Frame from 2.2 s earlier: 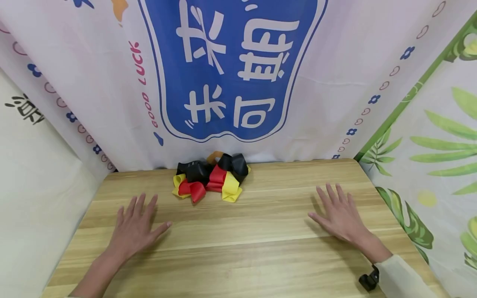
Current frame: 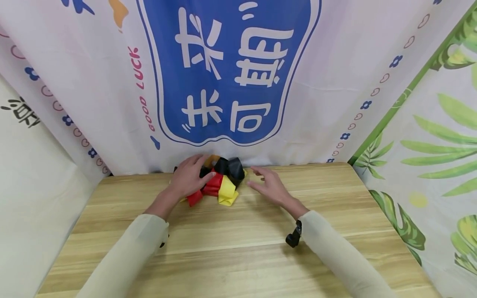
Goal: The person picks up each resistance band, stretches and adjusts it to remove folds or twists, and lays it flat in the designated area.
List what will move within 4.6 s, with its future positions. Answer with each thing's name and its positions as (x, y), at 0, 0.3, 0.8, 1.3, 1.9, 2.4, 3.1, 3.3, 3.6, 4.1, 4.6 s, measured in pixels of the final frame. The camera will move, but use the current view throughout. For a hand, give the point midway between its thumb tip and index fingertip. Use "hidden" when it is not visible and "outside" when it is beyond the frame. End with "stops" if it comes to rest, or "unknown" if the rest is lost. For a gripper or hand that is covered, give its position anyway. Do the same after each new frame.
black resistance band: (232, 169) (232, 169) (231, 169) (230, 169) (231, 169) (232, 169) (235, 166) (235, 166) (235, 169) (237, 182) (237, 191)
left hand: (206, 165) (212, 165) (217, 163) (218, 165) (215, 165) (212, 162) (205, 157) (202, 157) (200, 161) (199, 177) (200, 190)
right hand: (242, 175) (238, 176) (233, 177) (232, 178) (233, 179) (239, 174) (253, 168) (257, 167) (259, 170) (261, 179) (262, 187)

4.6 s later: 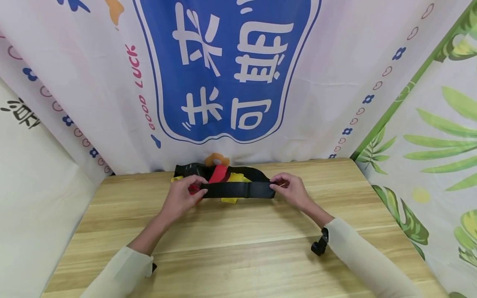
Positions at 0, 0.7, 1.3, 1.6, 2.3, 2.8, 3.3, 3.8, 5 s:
black resistance band: (238, 189) (249, 210) (258, 221) (259, 224) (260, 233) (262, 234) (262, 234) (261, 234) (264, 224)
left hand: (201, 188) (213, 220) (229, 250) (231, 252) (235, 238) (238, 218) (244, 218) (245, 219) (230, 209)
right hand: (263, 184) (272, 199) (277, 206) (277, 207) (276, 213) (282, 221) (282, 229) (275, 240) (286, 225)

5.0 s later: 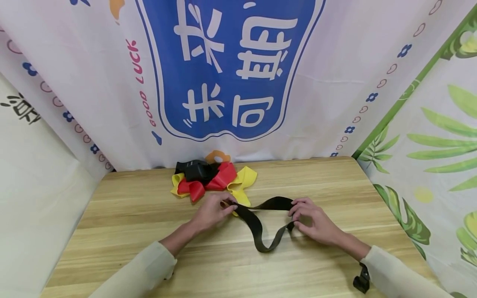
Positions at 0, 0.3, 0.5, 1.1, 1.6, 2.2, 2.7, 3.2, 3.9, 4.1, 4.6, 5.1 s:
black resistance band: (265, 222) (265, 217) (265, 213) (261, 213) (256, 214) (249, 217) (243, 221) (245, 218) (263, 220) (269, 218) (281, 212) (290, 211)
left hand: (231, 207) (226, 205) (222, 205) (214, 206) (208, 212) (201, 220) (195, 229) (201, 241) (231, 253) (239, 254) (259, 251) (278, 252)
right hand: (287, 223) (291, 220) (294, 219) (297, 213) (294, 208) (287, 201) (277, 202) (277, 193) (285, 182) (288, 180) (292, 172) (294, 170)

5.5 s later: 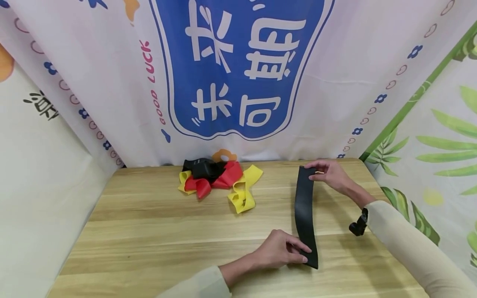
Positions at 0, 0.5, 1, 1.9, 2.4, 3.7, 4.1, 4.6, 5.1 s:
black resistance band: (304, 215) (314, 219) (319, 224) (323, 231) stops
left hand: (302, 256) (319, 261) (329, 265) (334, 274) (333, 275) (317, 268) (298, 254) (273, 235) (249, 214)
right hand: (300, 173) (301, 176) (304, 181) (306, 187) (306, 188) (302, 184) (297, 179) (285, 176) (276, 172)

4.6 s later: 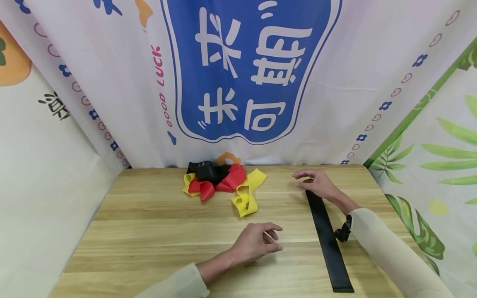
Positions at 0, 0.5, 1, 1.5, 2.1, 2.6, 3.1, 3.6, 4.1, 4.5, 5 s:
yellow resistance band: (247, 194) (247, 194) (247, 194) (247, 194) (248, 192) (249, 191) (249, 190) (251, 190) (254, 192) (256, 194) (257, 199)
left hand: (276, 239) (252, 217) (238, 210) (239, 210) (239, 204) (239, 203) (239, 201) (235, 200) (233, 202) (230, 202) (225, 204)
right hand: (288, 180) (279, 177) (271, 174) (264, 173) (259, 174) (254, 175) (255, 178) (260, 179) (267, 182) (268, 184) (269, 190)

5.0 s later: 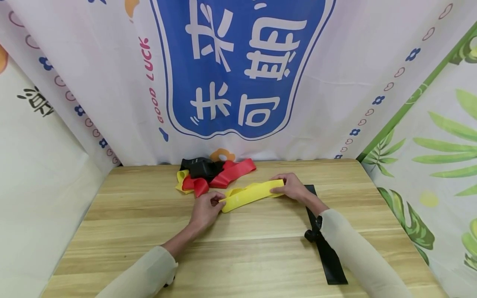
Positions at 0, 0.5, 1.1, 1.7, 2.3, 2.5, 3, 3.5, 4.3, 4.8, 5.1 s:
yellow resistance band: (252, 195) (252, 197) (251, 198) (251, 198) (249, 198) (248, 198) (247, 196) (245, 199) (247, 202) (249, 204) (253, 204)
left hand: (219, 200) (219, 202) (216, 200) (212, 197) (209, 194) (208, 193) (204, 192) (200, 192) (202, 191) (206, 193) (208, 192)
right hand: (263, 186) (264, 188) (267, 188) (268, 190) (267, 193) (267, 193) (268, 190) (272, 190) (277, 193) (278, 196) (281, 199)

